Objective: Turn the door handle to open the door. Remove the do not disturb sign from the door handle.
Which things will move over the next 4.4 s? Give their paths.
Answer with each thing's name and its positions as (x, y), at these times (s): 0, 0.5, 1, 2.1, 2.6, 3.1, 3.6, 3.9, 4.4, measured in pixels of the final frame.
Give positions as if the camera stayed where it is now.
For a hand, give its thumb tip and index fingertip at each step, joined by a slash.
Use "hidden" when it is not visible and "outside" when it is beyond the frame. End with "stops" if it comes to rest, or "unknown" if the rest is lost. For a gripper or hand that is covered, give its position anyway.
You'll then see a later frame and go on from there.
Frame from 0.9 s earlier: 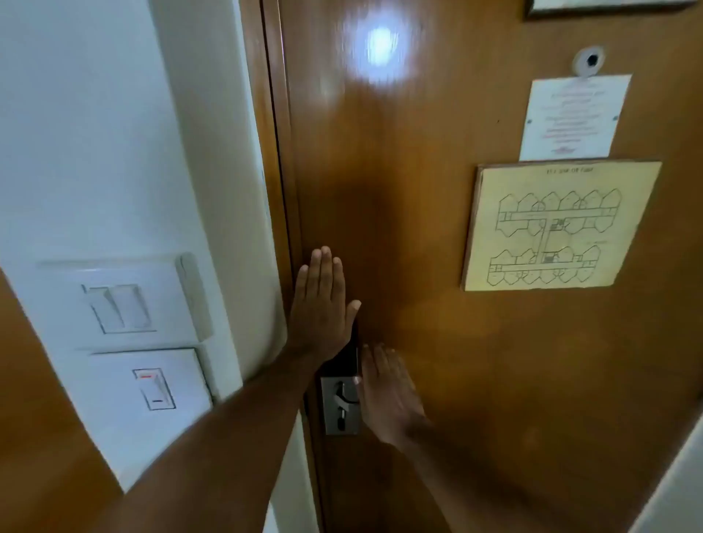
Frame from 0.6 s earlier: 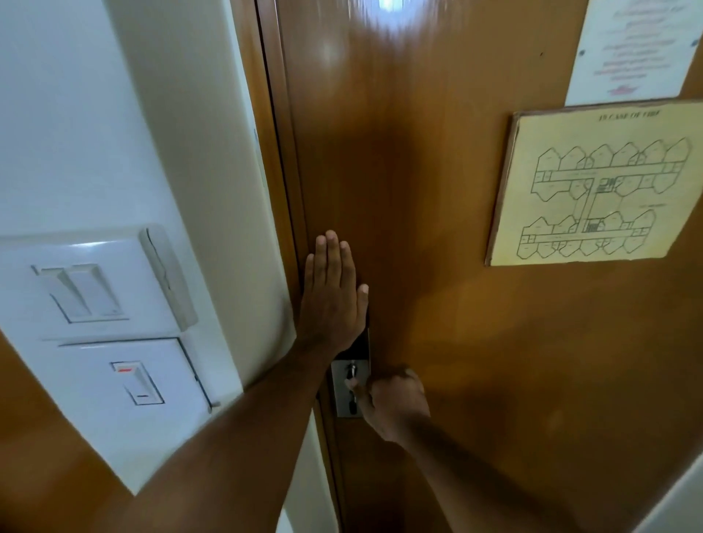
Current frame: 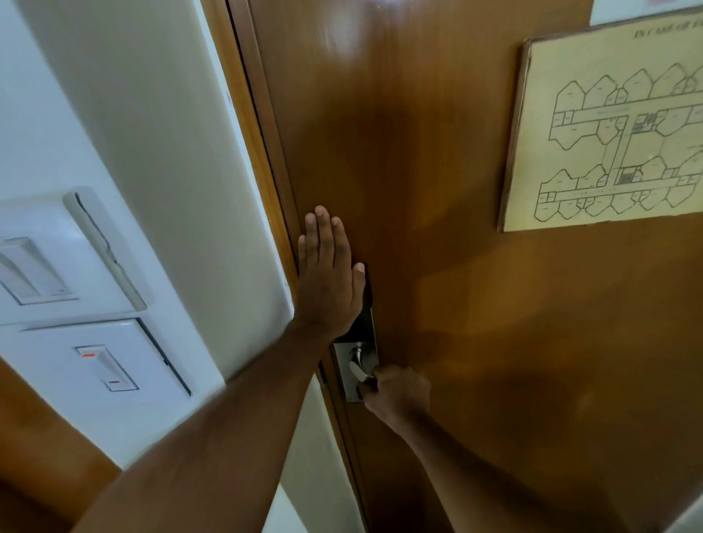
brown wooden door: (489, 286) (492, 344) (562, 487) hidden hidden hidden hidden hidden hidden
silver lever door handle: (376, 380) (380, 437) outside hidden hidden hidden hidden hidden hidden
left hand: (358, 258)/(333, 218) (361, 301)/(330, 250) (341, 522)/(233, 441) unknown
right hand: (360, 378)/(372, 382) (368, 434)/(390, 451) outside unknown

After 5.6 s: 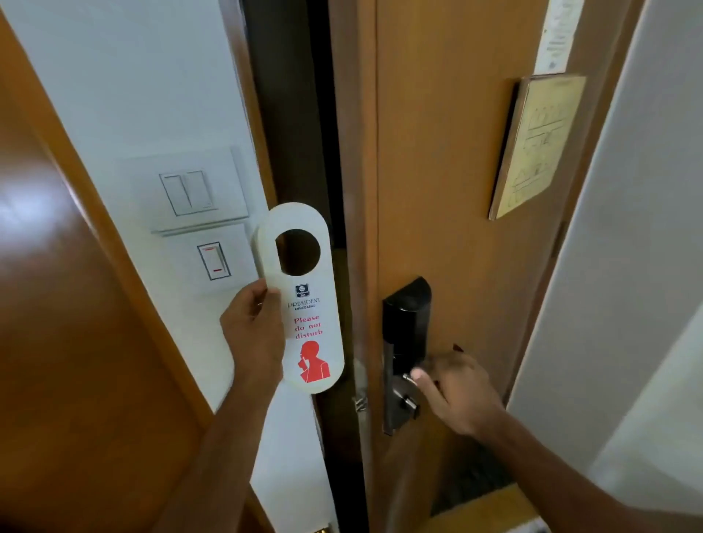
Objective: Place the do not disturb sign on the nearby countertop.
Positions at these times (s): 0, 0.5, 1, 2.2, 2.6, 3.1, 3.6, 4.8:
brown wooden door: (456, 247) (428, 229) (403, 225) (395, 220) (410, 213) stops
silver lever door handle: (426, 378) (370, 331) (348, 308) (336, 290) (338, 287) (354, 277) hidden hidden
white do not disturb sign: (303, 300) (266, 263) (253, 269) (251, 271) (259, 266) (442, 255) outside outside
left hand: (274, 290)/(279, 282) (237, 257)/(251, 239) (232, 259)/(237, 241) (238, 259)/(236, 243) (236, 259)/(240, 244) (392, 276)/(393, 269) outside outside
right hand: (414, 367)/(425, 377) (359, 341)/(376, 342) (337, 324)/(353, 324) (327, 297)/(336, 300) (335, 304)/(339, 295) (460, 339)/(464, 327) outside outside

